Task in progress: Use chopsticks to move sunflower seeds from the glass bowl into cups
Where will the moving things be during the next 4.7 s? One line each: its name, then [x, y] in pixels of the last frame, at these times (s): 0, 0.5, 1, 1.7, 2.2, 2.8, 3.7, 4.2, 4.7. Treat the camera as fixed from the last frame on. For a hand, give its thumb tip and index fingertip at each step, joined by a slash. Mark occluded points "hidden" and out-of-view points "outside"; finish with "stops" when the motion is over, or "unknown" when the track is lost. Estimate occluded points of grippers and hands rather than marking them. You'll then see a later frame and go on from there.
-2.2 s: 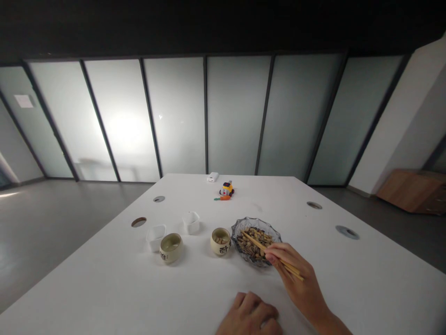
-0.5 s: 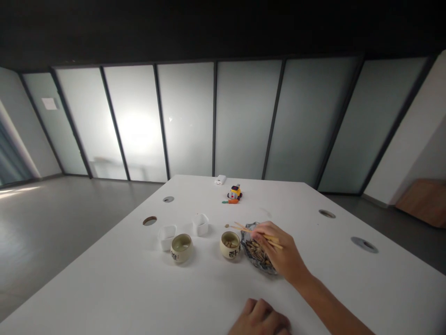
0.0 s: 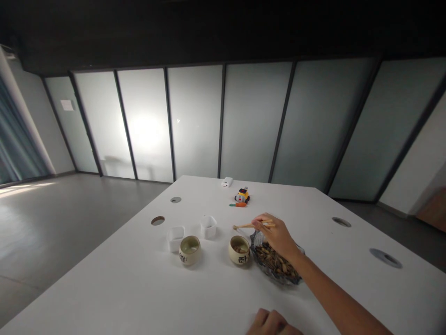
pair of wooden chopsticks: [255, 225] [267, 230] [300, 273] [304, 271] [304, 272] [304, 272] [305, 284] [344, 290] [341, 283]
right hand: [253, 219]/[253, 226] [268, 226]/[266, 232] [302, 271]/[296, 273] [300, 270]/[295, 271] [301, 270]/[296, 272] [302, 271]/[297, 272] [305, 288]/[297, 285] [340, 282]/[328, 281] [340, 271]/[332, 279]

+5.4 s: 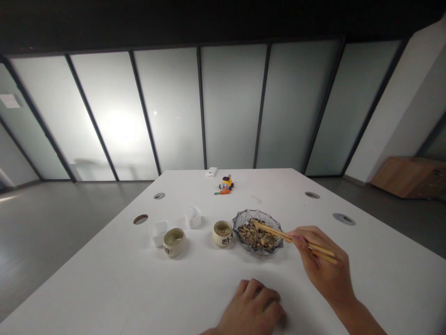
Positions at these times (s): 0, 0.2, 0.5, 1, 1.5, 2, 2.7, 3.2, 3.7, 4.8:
pair of wooden chopsticks: [295, 240] [293, 241] [289, 244] [286, 244] [278, 247] [283, 245] [280, 244] [273, 248] [285, 242] [286, 241]
right hand: [295, 234]/[289, 239] [292, 235]/[287, 241] [286, 238]/[281, 244] [282, 239]/[277, 242] [278, 247]/[269, 244] [283, 239]/[276, 242] [278, 239]/[274, 244] [274, 247]/[264, 246] [289, 231]/[285, 241] [284, 235]/[282, 241]

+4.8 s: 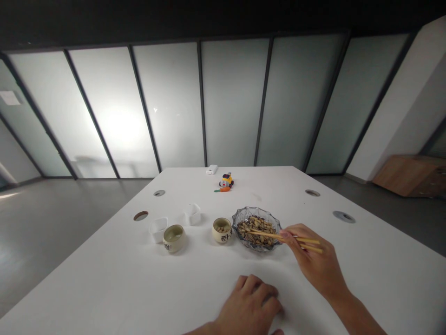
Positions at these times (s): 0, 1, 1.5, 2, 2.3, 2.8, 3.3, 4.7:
pair of wooden chopsticks: [285, 238] [261, 251] [281, 243] [276, 244] [275, 245] [274, 240] [268, 252] [270, 242]
left hand: outside/[277, 312] outside/[271, 312] outside/[275, 312] outside/[276, 312] outside/[277, 312] outside/[276, 312] outside/[270, 311] [277, 317]/[271, 308]
right hand: [283, 231]/[281, 238] [263, 254]/[255, 249] [279, 234]/[277, 242] [274, 241]/[269, 245] [272, 243]/[267, 245] [274, 241]/[268, 243] [269, 254]/[261, 253] [268, 242]/[262, 242]

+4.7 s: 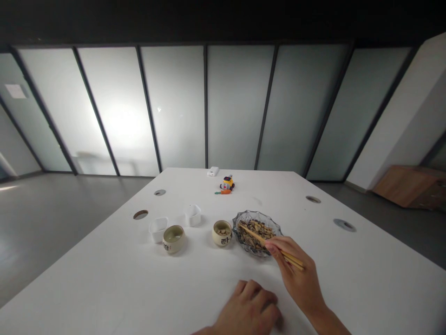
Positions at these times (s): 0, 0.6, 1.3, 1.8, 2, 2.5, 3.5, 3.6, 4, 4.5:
pair of wooden chopsticks: [272, 247] [264, 257] [300, 237] [299, 238] [299, 239] [302, 239] [299, 247] [302, 244] [297, 243] [295, 244]
right hand: [271, 246]/[265, 246] [268, 263]/[258, 257] [308, 233]/[298, 237] [302, 234]/[297, 239] [303, 234]/[298, 240] [303, 234]/[298, 239] [296, 245]/[287, 243] [301, 239]/[295, 240] [292, 239]/[290, 242] [287, 241]/[284, 245]

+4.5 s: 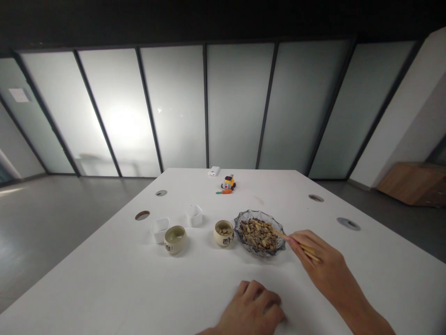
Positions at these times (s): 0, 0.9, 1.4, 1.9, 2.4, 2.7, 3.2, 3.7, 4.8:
pair of wooden chopsticks: [298, 244] [262, 263] [308, 246] [309, 249] [308, 246] [313, 245] [308, 244] [312, 242] [310, 246]
left hand: [283, 328]/[277, 317] [281, 326]/[275, 306] [282, 327]/[274, 314] [283, 328]/[275, 314] outside/[279, 317] stops
right hand: [289, 241]/[286, 245] [264, 270]/[254, 265] [320, 236]/[306, 244] [307, 236]/[303, 245] [311, 233]/[304, 244] [318, 229]/[309, 241] [311, 229]/[304, 240] [317, 229]/[309, 240] [314, 237]/[306, 243]

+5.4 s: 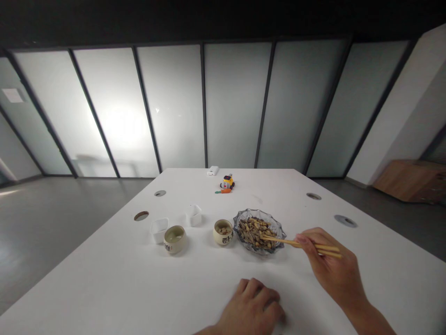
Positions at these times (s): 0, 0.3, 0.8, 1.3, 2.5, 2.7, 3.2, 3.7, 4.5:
right hand: [300, 236]/[298, 245] [312, 231]/[306, 240] [301, 233]/[300, 241] [306, 236]/[297, 242] [306, 235]/[302, 242] [299, 236]/[298, 244] [301, 234]/[300, 243] [297, 236]/[295, 242] [296, 237]/[295, 242]

